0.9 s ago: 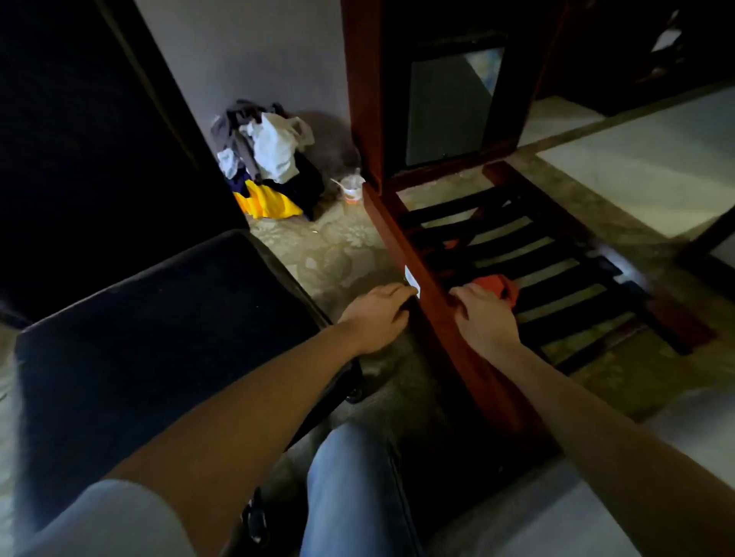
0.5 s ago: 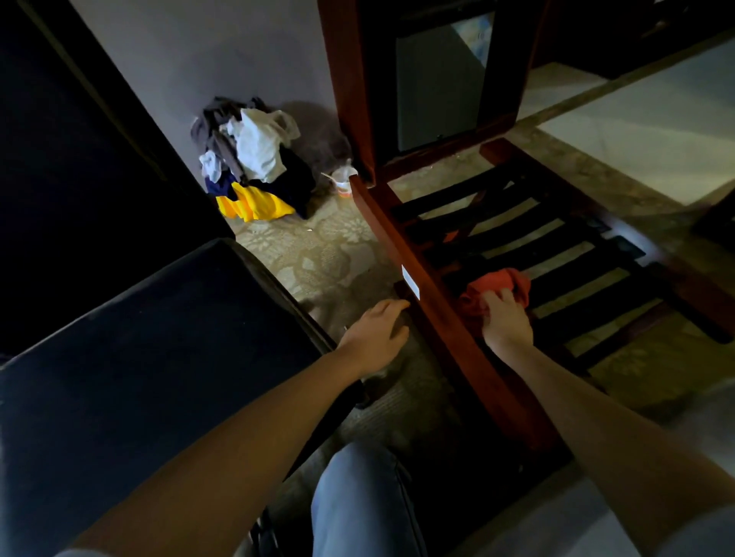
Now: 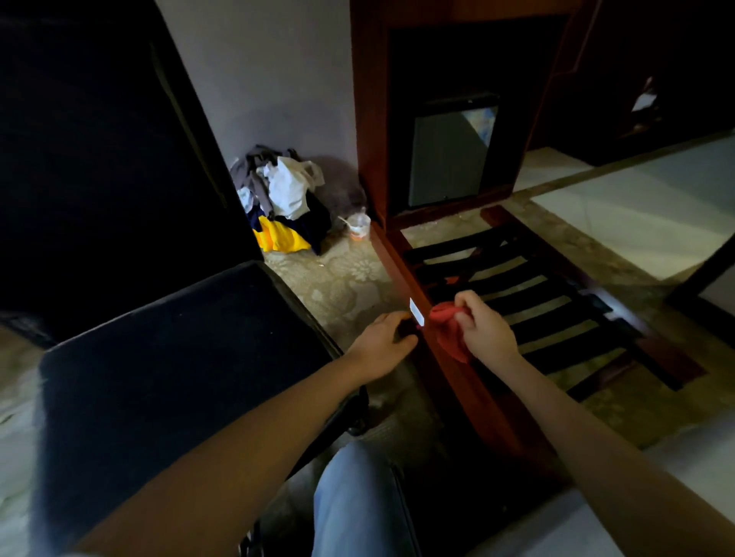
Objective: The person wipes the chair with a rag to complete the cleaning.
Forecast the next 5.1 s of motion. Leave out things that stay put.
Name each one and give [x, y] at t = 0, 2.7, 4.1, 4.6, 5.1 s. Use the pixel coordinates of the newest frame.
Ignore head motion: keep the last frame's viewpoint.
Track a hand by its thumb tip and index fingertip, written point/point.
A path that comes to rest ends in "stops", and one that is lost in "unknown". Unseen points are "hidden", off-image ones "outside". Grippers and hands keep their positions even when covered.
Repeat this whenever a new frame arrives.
red rag: [448, 328] outside outside outside outside
left hand: [416, 336]/[408, 311] outside outside outside outside
right hand: [458, 310]/[454, 306] outside outside outside outside

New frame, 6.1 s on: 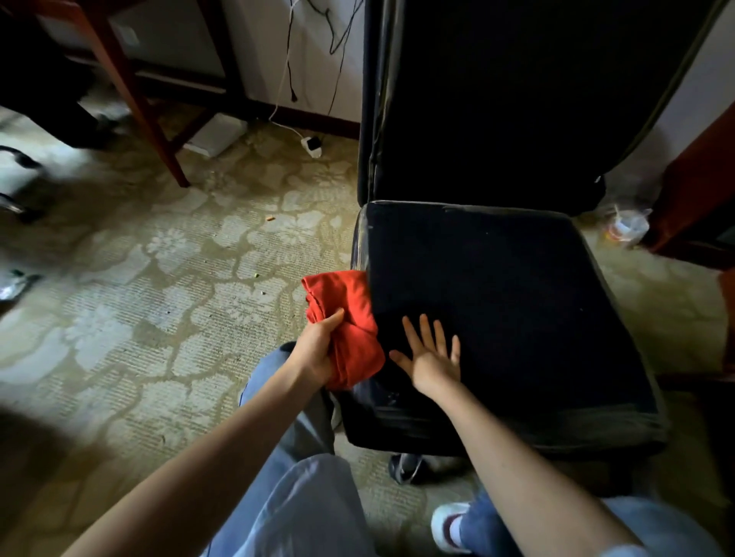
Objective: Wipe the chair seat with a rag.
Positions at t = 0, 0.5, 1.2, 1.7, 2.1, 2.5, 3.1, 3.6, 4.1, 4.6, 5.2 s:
red rag: [346, 327] [328, 337] [308, 273] [320, 263] [340, 299] [309, 267] [339, 257] [335, 296] [315, 262] [347, 245] [365, 302]
left hand: [349, 312]/[358, 311] [324, 330]/[323, 317] [310, 265]/[316, 268] [325, 259]/[337, 263] [349, 300]/[356, 304] [304, 255]/[307, 254] [329, 268]/[337, 262] [341, 294]/[344, 295] [317, 242]/[315, 240] [357, 243]/[352, 244] [368, 298]/[372, 298]
right hand: [392, 348]/[408, 315] [422, 376]/[426, 337] [376, 301]/[377, 271] [368, 300]/[374, 267] [369, 299]/[374, 266] [368, 297]/[372, 267] [370, 297]/[374, 267] [369, 298]/[373, 268] [370, 297]/[373, 269] [370, 297]/[373, 268] [392, 310]/[384, 274]

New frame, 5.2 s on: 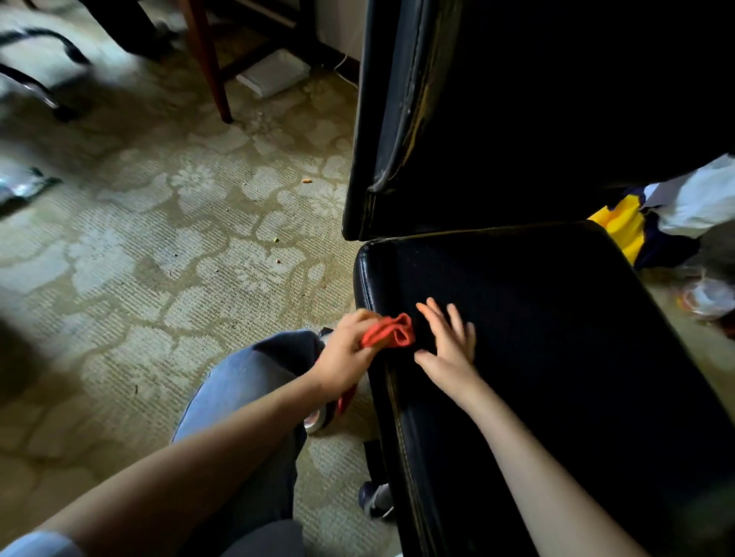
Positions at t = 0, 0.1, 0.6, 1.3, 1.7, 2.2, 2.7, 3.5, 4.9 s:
red rag: [385, 333] [361, 296] [396, 269] [390, 318] [348, 324] [359, 319] [349, 376] [368, 300] [389, 322]
black office chair: [523, 339] [526, 342] [541, 348] [541, 352] [532, 347] [525, 350] [524, 349] [524, 346] [531, 347]
left hand: [391, 332]/[395, 329] [368, 294]/[369, 288] [403, 272]/[402, 252] [402, 309]/[408, 315] [355, 311]/[357, 318] [354, 339]/[362, 337] [362, 362]/[367, 369] [382, 300]/[380, 303] [398, 329]/[394, 325]
right hand: [416, 352]/[417, 300] [443, 364]/[446, 315] [430, 391]/[454, 350] [431, 391]/[453, 349] [428, 377]/[451, 340] [420, 349]/[447, 321] stops

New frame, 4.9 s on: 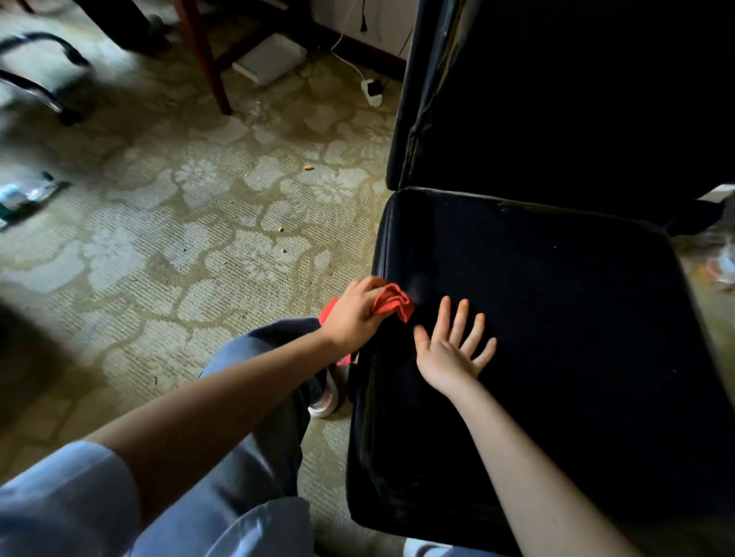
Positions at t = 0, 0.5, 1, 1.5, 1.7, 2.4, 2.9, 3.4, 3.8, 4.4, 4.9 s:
red rag: [388, 302] [398, 230] [427, 270] [389, 333] [300, 332] [367, 285] [342, 323] [397, 262] [405, 313] [422, 225] [428, 279]
black office chair: [534, 322] [533, 324] [539, 322] [537, 321] [536, 321] [527, 325] [529, 331] [528, 329] [544, 336] [562, 345] [559, 340]
left hand: [397, 308]/[394, 305] [415, 237]/[405, 235] [442, 278]/[431, 271] [399, 333]/[403, 332] [302, 293]/[307, 316] [365, 295]/[375, 285] [348, 330]/[358, 330] [397, 268]/[401, 257] [414, 322]/[412, 311] [434, 225]/[423, 232] [448, 299]/[440, 282]
right hand: [421, 325]/[448, 297] [418, 328]/[445, 300] [469, 339]/[465, 311] unknown

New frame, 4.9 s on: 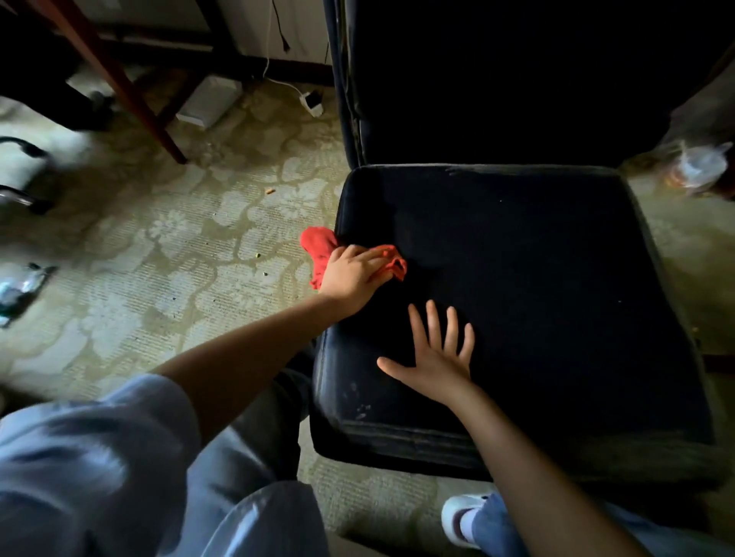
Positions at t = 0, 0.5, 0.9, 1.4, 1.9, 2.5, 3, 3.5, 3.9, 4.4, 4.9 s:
red rag: [373, 260] [367, 354] [286, 347] [298, 327] [327, 349] [351, 455] [325, 354] [339, 373] [345, 409] [318, 453] [339, 331]
black office chair: [500, 281] [499, 292] [478, 298] [448, 297] [440, 290] [456, 306] [473, 306] [479, 308] [481, 305] [487, 316] [487, 301]
left hand: [394, 273]/[388, 260] [380, 353]/[382, 347] [271, 318]/[286, 318] [300, 319]/[309, 318] [331, 357]/[340, 339] [358, 452]/[364, 460] [332, 354]/[340, 347] [339, 382]/[350, 363] [345, 414]/[357, 399] [325, 419]/[332, 431] [352, 339]/[352, 330]
right hand: [378, 356]/[412, 302] [386, 367]/[418, 306] [314, 395]/[330, 330] [333, 420]/[341, 346] [349, 451]/[356, 366] [362, 469]/[361, 372] [409, 529]/[410, 410] [389, 478]/[387, 397] [386, 469]/[384, 391] [348, 458]/[367, 378] [370, 450]/[388, 357]

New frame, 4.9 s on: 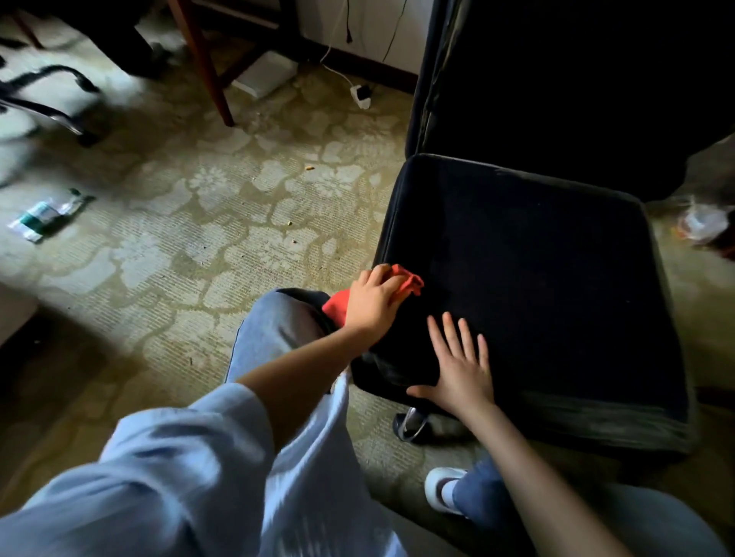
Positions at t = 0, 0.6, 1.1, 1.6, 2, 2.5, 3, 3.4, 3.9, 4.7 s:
red rag: [394, 285] [395, 366] [421, 249] [399, 307] [403, 370] [432, 356] [417, 339] [364, 322] [414, 345] [376, 284]
black office chair: [528, 276] [529, 278] [533, 272] [537, 274] [538, 284] [553, 295] [553, 295] [543, 285] [530, 283] [521, 282]
left hand: [407, 291]/[402, 288] [401, 368]/[400, 364] [431, 257]/[429, 249] [446, 329]/[441, 319] [451, 380]/[451, 375] [441, 300]/[457, 317] [421, 317]/[420, 316] [373, 329]/[369, 333] [418, 365]/[419, 348] [388, 292]/[385, 270]
right hand: [405, 386]/[433, 311] [408, 384]/[437, 315] [441, 378]/[482, 312] [442, 375]/[482, 311] [445, 383]/[483, 322] [487, 332]/[448, 305] [472, 324]/[467, 318] [482, 422]/[505, 356] [483, 411]/[495, 349] [427, 401]/[438, 339]

